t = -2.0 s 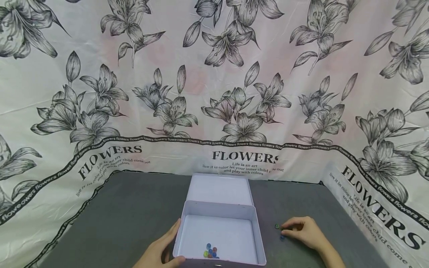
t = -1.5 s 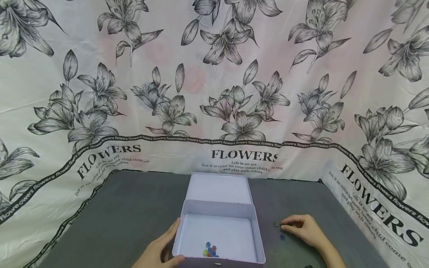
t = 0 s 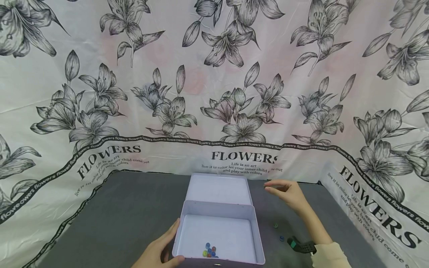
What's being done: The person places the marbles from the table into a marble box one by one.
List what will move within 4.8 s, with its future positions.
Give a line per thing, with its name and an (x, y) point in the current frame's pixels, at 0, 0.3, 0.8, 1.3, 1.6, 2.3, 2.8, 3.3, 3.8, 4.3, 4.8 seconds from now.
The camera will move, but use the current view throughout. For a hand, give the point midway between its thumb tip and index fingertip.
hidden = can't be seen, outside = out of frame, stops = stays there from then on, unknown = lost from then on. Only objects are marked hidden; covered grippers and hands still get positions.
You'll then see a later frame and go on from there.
dark blue glass marble: (265, 187) (252, 183) (231, 182) (215, 187) (209, 194) (206, 206) (212, 245) stops
right hand: (268, 186) (256, 184) (234, 182) (218, 187) (213, 193) (210, 205) (209, 205) (219, 200) (251, 189) (276, 201) (278, 221)

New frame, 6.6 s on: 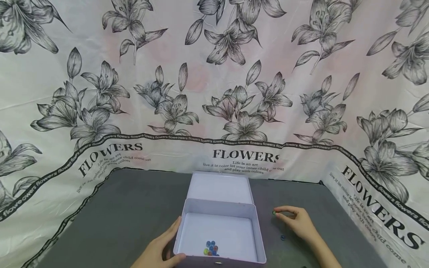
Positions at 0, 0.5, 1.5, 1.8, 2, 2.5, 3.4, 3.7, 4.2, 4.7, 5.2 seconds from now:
green glass marble: (274, 213) (271, 188) (231, 182) (219, 186) (214, 188) (207, 202) (211, 241) stops
right hand: (277, 211) (273, 187) (235, 181) (223, 185) (218, 188) (211, 201) (213, 204) (227, 197) (262, 195) (280, 215) (288, 234)

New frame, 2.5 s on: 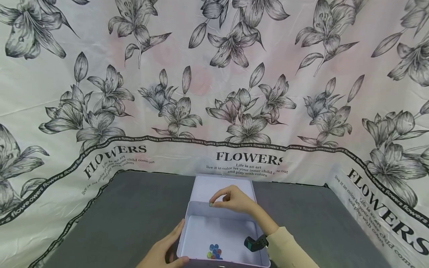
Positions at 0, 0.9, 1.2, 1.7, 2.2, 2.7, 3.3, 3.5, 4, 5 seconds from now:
green glass marble: (210, 204) (215, 243) stops
blue glass marble: (287, 241) (287, 241) (287, 241) (287, 241) (287, 241) (287, 241) (287, 241) (287, 240) (288, 234) (275, 195)
right hand: (215, 204) (217, 207) (230, 200) (266, 197) (284, 218) (292, 238) (291, 240) (291, 239) (291, 231) (278, 195)

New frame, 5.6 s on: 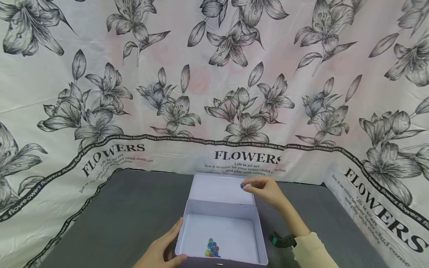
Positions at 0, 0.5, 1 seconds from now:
blue glass marble: (243, 186) (223, 186) (211, 195)
right hand: (246, 186) (227, 187) (215, 195)

